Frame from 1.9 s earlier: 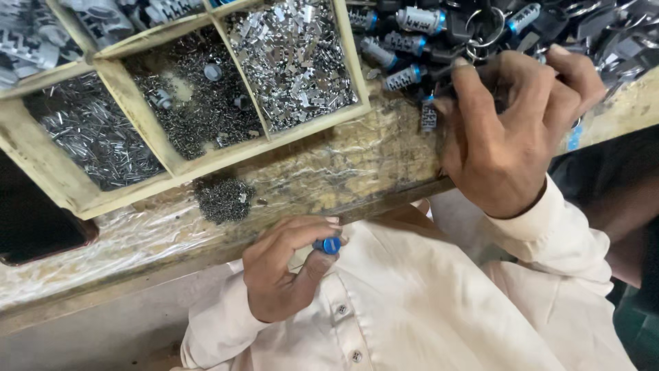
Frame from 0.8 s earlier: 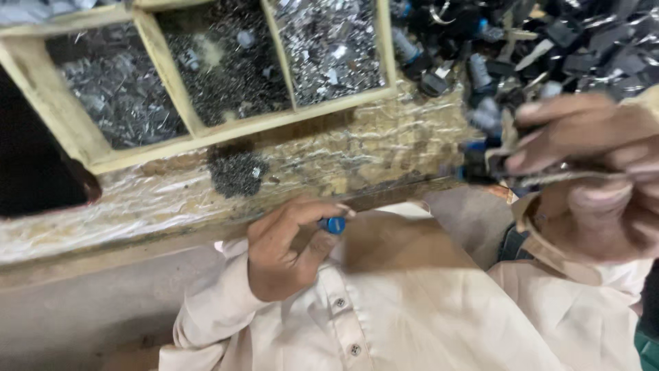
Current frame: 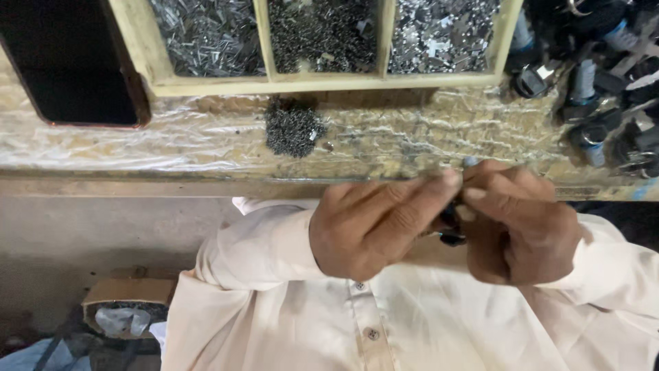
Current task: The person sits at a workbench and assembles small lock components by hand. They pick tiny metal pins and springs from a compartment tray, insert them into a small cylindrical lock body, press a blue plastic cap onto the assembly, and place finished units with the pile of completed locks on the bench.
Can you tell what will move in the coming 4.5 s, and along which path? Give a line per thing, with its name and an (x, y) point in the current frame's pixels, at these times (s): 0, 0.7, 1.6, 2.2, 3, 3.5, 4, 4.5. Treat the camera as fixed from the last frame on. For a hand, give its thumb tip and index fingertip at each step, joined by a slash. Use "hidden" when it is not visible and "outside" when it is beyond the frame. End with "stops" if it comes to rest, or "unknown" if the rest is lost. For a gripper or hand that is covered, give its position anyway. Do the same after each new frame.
small stack of metal lock wafers: hidden hidden (392, 273) (352, 273) (356, 225) (358, 229) (344, 218) (344, 214)
left hand: (426, 212)/(443, 175) (381, 218)/(367, 186) (386, 277)/(378, 257) (340, 277)/(347, 266) (354, 225)/(353, 211) (354, 228)/(356, 215) (344, 222)/(350, 216) (340, 214)/(345, 205)
right hand: (481, 204)/(483, 182) (525, 92)/(518, 72) (414, 265)/(399, 254) (425, 167)/(405, 145) (423, 175)/(408, 157) (424, 211)/(412, 212) (417, 213)/(416, 208) (411, 201)/(409, 192)

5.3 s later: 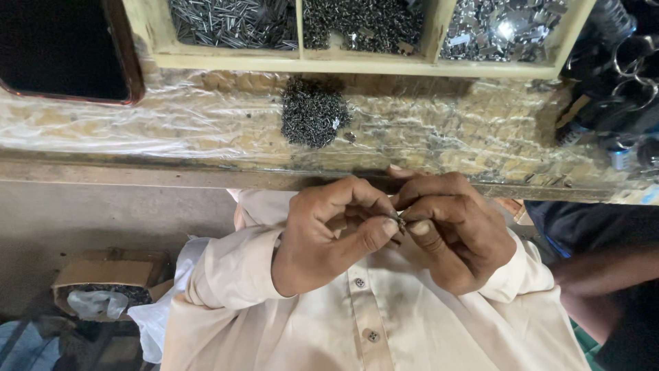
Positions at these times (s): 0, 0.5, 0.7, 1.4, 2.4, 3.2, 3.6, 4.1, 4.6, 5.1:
small stack of metal lock wafers: (399, 222) (357, 232) (358, 193) (343, 203) (380, 213) (393, 219) (396, 212) (389, 188) (397, 204) (390, 223)
grey slotted lock cylinder body: hidden hidden hidden hidden hidden hidden hidden hidden outside (414, 213)
left hand: (384, 227)/(387, 215) (357, 220)/(353, 214) (355, 204)/(353, 190) (340, 202)/(340, 193) (369, 219)/(372, 210) (387, 221)/(391, 209) (382, 216)/(386, 206) (381, 198)/(387, 183) (390, 210)/(393, 196) (389, 215)/(391, 213)
right hand: (417, 218)/(415, 213) (376, 153)/(360, 117) (338, 57)/(313, 2) (402, 197)/(411, 186) (402, 211)/(408, 211) (407, 228)/(407, 217) (414, 214)/(407, 212) (500, 175)/(527, 137) (484, 39)/outside (420, 219)/(426, 188)

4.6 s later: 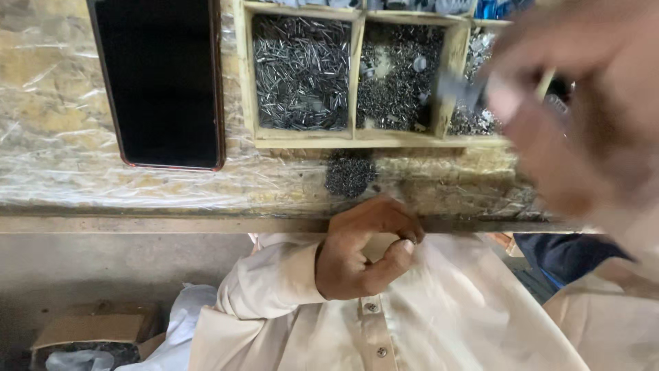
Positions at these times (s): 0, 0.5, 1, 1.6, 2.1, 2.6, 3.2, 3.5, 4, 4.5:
small stack of metal lock wafers: (410, 242) (406, 259) hidden hidden hidden hidden hidden hidden hidden hidden
grey slotted lock cylinder body: (460, 91) (421, 250) (419, 275) (400, 210) (405, 222) (392, 220) (403, 229) (428, 273) (387, 248) (404, 227)
blue plastic cap: hidden hidden hidden hidden hidden (436, 231) (412, 231) (406, 238) (395, 250) (419, 227)
left hand: (404, 248)/(405, 236) (405, 252)/(406, 250) (400, 282)/(391, 274) (429, 235)/(438, 221) (404, 234)/(401, 232) (388, 230)/(387, 225) (388, 239)/(391, 216) (431, 277)/(444, 240) (403, 258)/(407, 237) (417, 238)/(417, 215)
right hand: (470, 124)/(465, 85) (426, 255)/(430, 228) (421, 275)/(413, 252) (460, 210)/(463, 175) outside (449, 235)/(428, 214) (420, 227)/(423, 211) (433, 288)/(453, 274) (528, 215)/(540, 190) (598, 175)/(597, 169)

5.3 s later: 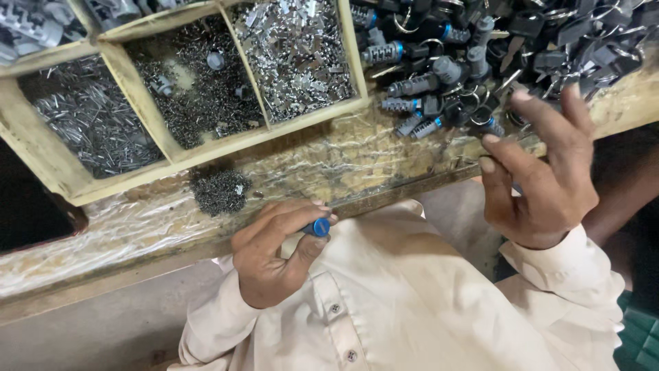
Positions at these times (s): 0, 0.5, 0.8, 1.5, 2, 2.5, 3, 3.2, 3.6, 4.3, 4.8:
grey slotted lock cylinder body: (311, 228) (318, 226) (319, 228) (321, 223) (322, 225) (331, 226) (331, 203) hidden hidden hidden hidden
blue plastic cap: (321, 227) (328, 225) (330, 227) (331, 222) (333, 223) (342, 225) (340, 200) (348, 201) (360, 200) hidden hidden
bunch of black keys with lock cylinders: hidden hidden hidden hidden (433, 76) (579, 88) (400, 162) (403, 158) (409, 160) (417, 144) (424, 128)
left hand: (325, 231)/(320, 212) (333, 231)/(328, 210) (337, 232)/(332, 212) (339, 228)/(333, 205) (340, 229)/(334, 208) (344, 229)/(343, 205) (342, 209)/(339, 185) (339, 207)/(339, 179) (353, 199)/(354, 174) (329, 233)/(309, 215) (339, 227)/(321, 208)
right hand: (507, 152)/(512, 142) (460, 84)/(431, 54) (469, 86)/(445, 58) (459, 79)/(452, 53) (442, 65)/(448, 45) (528, 85)/(540, 37) (397, 189)/(397, 178) (401, 186)/(413, 178) (419, 183)/(429, 173) (387, 99)/(341, 70) (384, 80)/(370, 72)

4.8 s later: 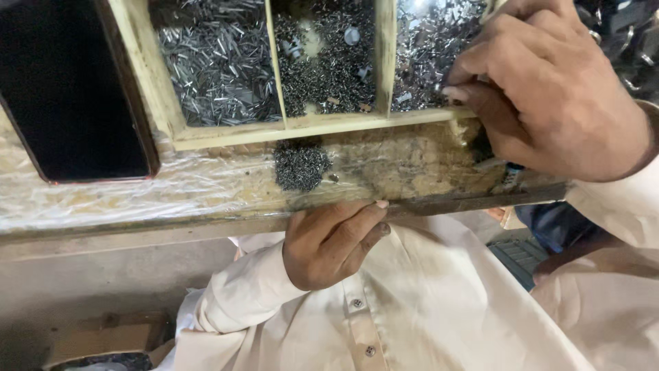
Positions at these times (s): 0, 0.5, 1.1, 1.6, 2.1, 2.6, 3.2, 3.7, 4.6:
small stack of metal lock wafers: hidden (400, 319) (370, 259) (353, 266) (351, 248) (378, 249) (379, 256) (357, 266) (359, 265)
left hand: (384, 229)/(380, 207) (388, 315)/(397, 304) (360, 266)/(352, 254) (352, 268)/(350, 261) (346, 251)/(346, 240) (370, 261)/(365, 246) (368, 263)/(368, 256) (356, 263)/(358, 255) (352, 264)/(352, 255)
right hand: (473, 98)/(468, 88) (388, 304)/(410, 325) (406, 183)/(411, 178) (425, 189)/(436, 189) (422, 187)/(427, 178) (394, 252)/(395, 247) (391, 247)/(390, 243) (399, 225)/(388, 211) (409, 182)/(412, 176)

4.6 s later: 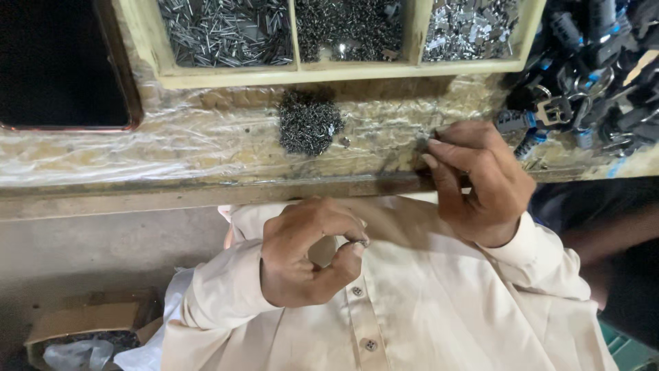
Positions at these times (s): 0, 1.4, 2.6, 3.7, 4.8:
small stack of metal lock wafers: (364, 242) (347, 205) (382, 221) (378, 222) (377, 205)
left hand: (356, 242)/(357, 232) (346, 213)/(350, 207) (373, 226)/(375, 220) (367, 225)/(369, 217) (367, 209)/(372, 199)
right hand: (419, 156)/(424, 148) (418, 207)/(422, 196) (399, 227)/(406, 224) (386, 225)/(388, 215) outside

